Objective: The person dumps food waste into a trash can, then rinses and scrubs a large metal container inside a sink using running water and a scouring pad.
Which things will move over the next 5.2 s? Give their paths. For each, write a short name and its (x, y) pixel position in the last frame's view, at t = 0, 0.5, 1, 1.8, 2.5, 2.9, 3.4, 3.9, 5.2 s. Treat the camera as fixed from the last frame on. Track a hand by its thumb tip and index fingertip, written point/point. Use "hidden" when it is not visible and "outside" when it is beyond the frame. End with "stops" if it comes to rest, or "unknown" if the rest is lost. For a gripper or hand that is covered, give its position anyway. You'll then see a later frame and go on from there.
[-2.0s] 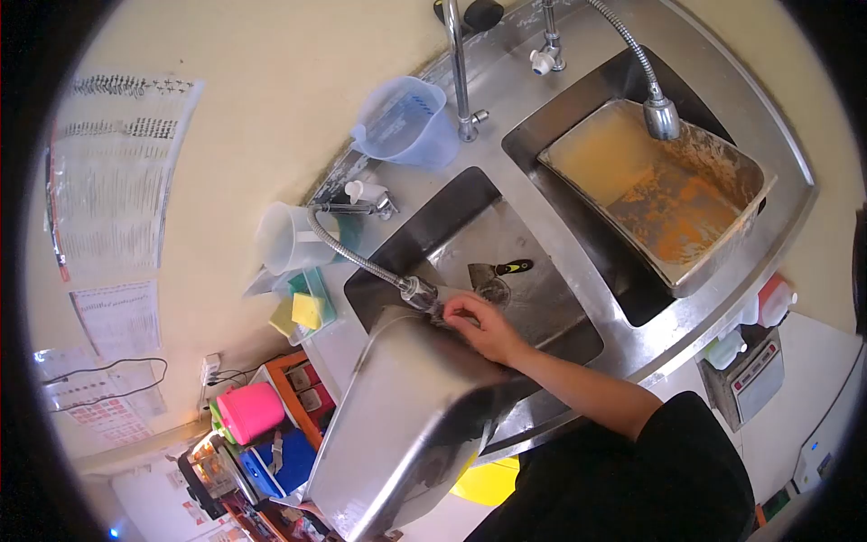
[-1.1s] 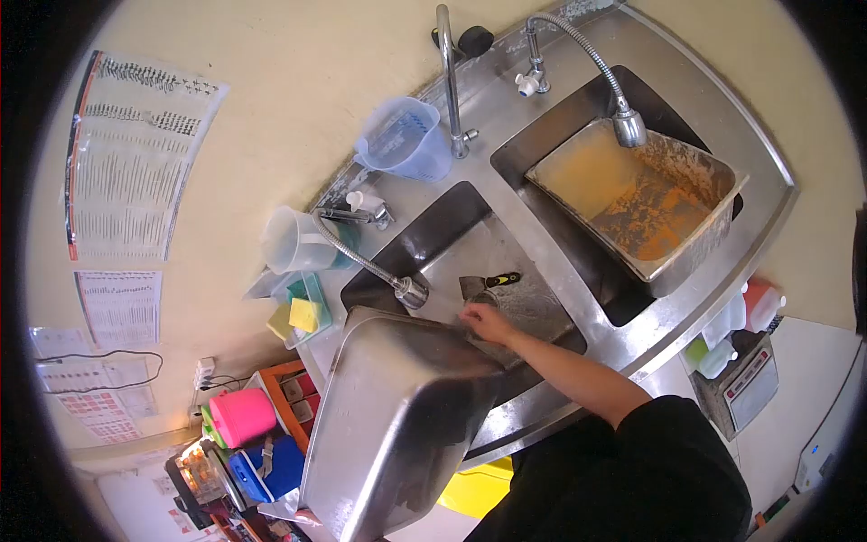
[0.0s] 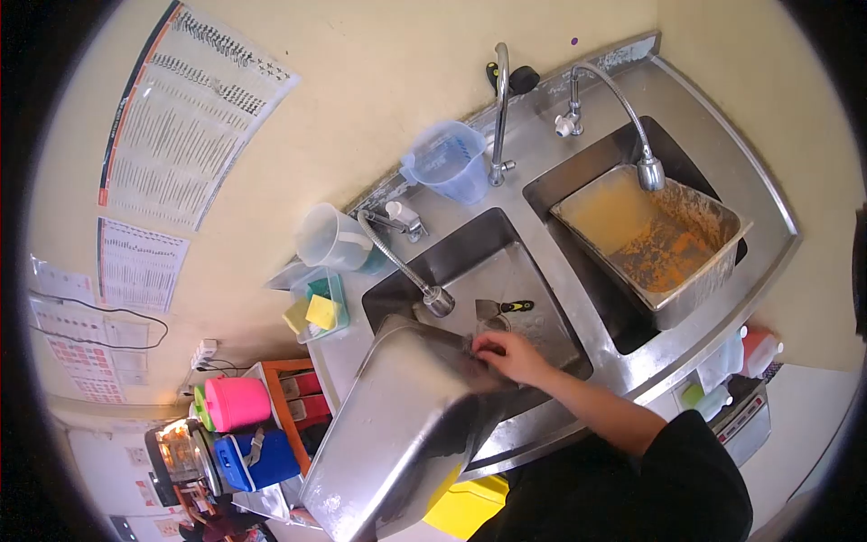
large clean steel pan: (400, 431) (403, 444) (402, 438) (415, 449) (424, 428) (405, 413) (419, 378) (462, 355) (467, 342)
steel wool scouring pad: (471, 346) (459, 337) (442, 325) (493, 344) (503, 326) (510, 315) hidden hidden hidden
left hand: (330, 423)/(324, 406) (293, 476)/(291, 460) (289, 499)/(290, 484) (295, 456)/(294, 445) (296, 477)/(297, 463) (292, 486)/(298, 459) (354, 466)/(353, 442) (394, 411)/(384, 394) (510, 354)/(508, 325)
right hand: (476, 357)/(471, 350) (430, 319)/(419, 323) (419, 329)/(423, 318) (484, 323)/(480, 328) (494, 320)/(485, 334) (522, 338)/(502, 309) (555, 297)/(538, 244) (598, 297)/(580, 244) (563, 288)/(547, 246)

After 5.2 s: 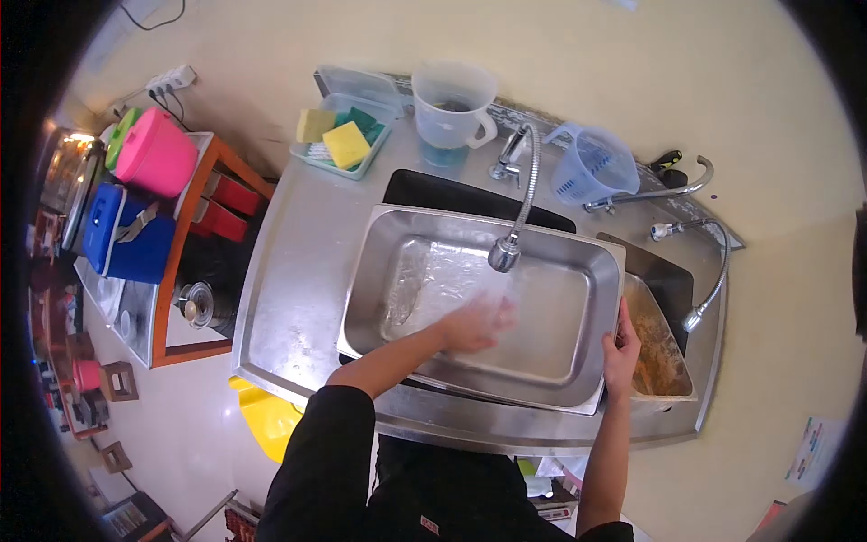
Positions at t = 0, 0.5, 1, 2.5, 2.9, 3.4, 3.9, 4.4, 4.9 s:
large clean steel pan: (484, 306) (488, 310) (472, 306) (462, 309) (435, 297) (442, 297) (443, 298) (476, 308) (478, 307)
steel wool scouring pad: hidden hidden hidden (544, 376) (557, 324) (499, 265) (432, 249) (487, 282) (514, 304)
left hand: (495, 342)/(513, 317) (461, 321)/(438, 291) (500, 407)/(505, 394) (389, 387)/(379, 367) (389, 385)/(383, 367) (390, 382)/(385, 368) (389, 379)/(382, 367) (421, 329)/(416, 330) (413, 312)/(415, 320)
right hand: (608, 337)/(622, 301) (606, 337)/(623, 302) (595, 341)/(601, 317) (562, 386)/(557, 382) (568, 325)/(571, 320) (511, 254)/(521, 253) (434, 237)/(440, 233) (502, 267)/(495, 264) (515, 298)/(516, 280)

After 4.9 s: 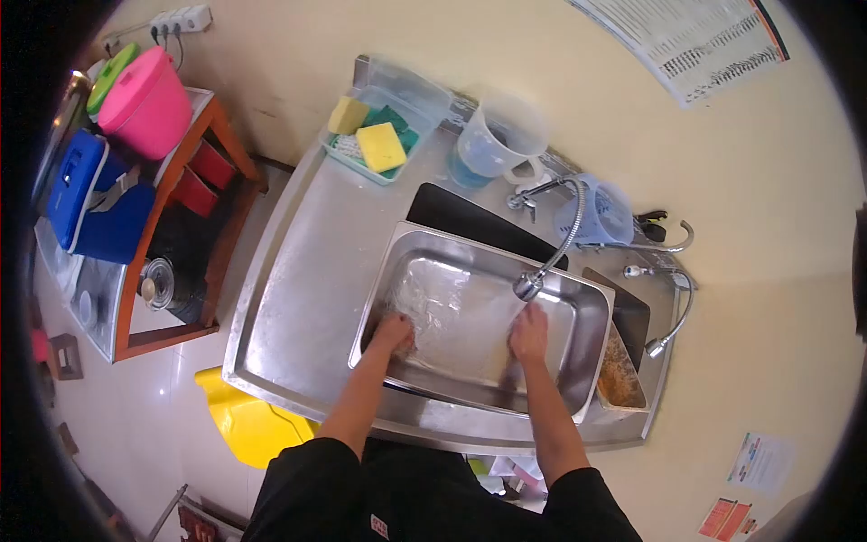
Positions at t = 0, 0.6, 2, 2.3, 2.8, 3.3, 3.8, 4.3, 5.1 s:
large clean steel pan: (481, 322) (481, 322) (481, 322) (481, 322) (486, 320) (482, 325) (520, 356) (537, 363) (489, 336)
steel wool scouring pad: (519, 325) (453, 320) hidden hidden hidden (321, 192) stops
left hand: (412, 321)/(411, 329) (453, 298)/(457, 304) (452, 339)/(450, 328) (454, 326)/(446, 335) (449, 235)/(455, 215) (378, 198)/(365, 173) (418, 320)/(409, 300) (470, 364)/(463, 351) (450, 312)/(446, 298)
right hand: (518, 320)/(520, 304) (472, 305)/(471, 298) (557, 227)/(558, 216) (621, 341)/(623, 331) (579, 385)/(593, 368) (584, 389)/(590, 379) (603, 430)/(608, 408) (595, 416)/(600, 407) (552, 397)/(556, 393)

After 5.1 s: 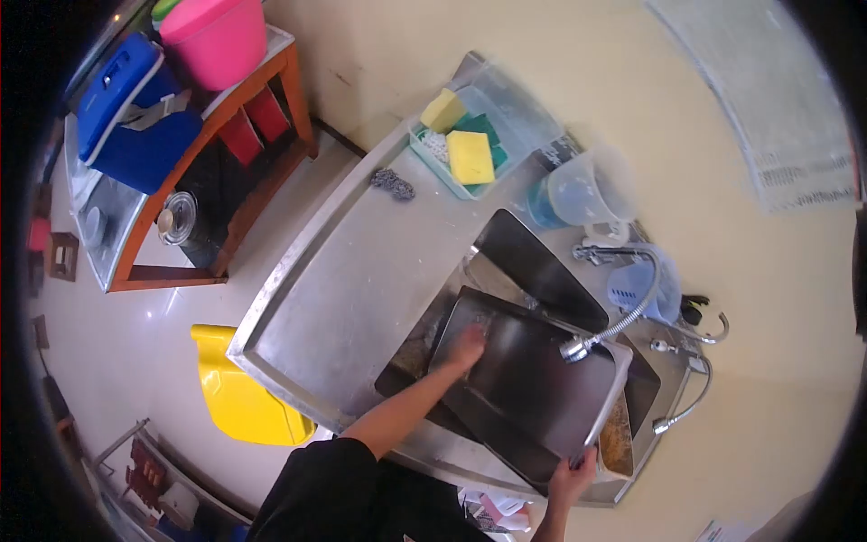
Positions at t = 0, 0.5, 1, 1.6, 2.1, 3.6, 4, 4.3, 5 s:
large clean steel pan: (528, 386) (528, 353) (534, 358) (535, 358) (539, 365) (542, 358) (536, 363) stops
steel wool scouring pad: (393, 184) (393, 184) (393, 184) (395, 189) (522, 300) (486, 323) (449, 285) (454, 292) (461, 287)
left hand: (482, 342)/(480, 326) (463, 307)/(463, 284) (491, 298)/(493, 286) (405, 183)/(408, 172) (526, 297)/(528, 288) (487, 321)/(483, 322) (453, 287)/(446, 283) (455, 292)/(452, 289) (463, 290)/(460, 285)

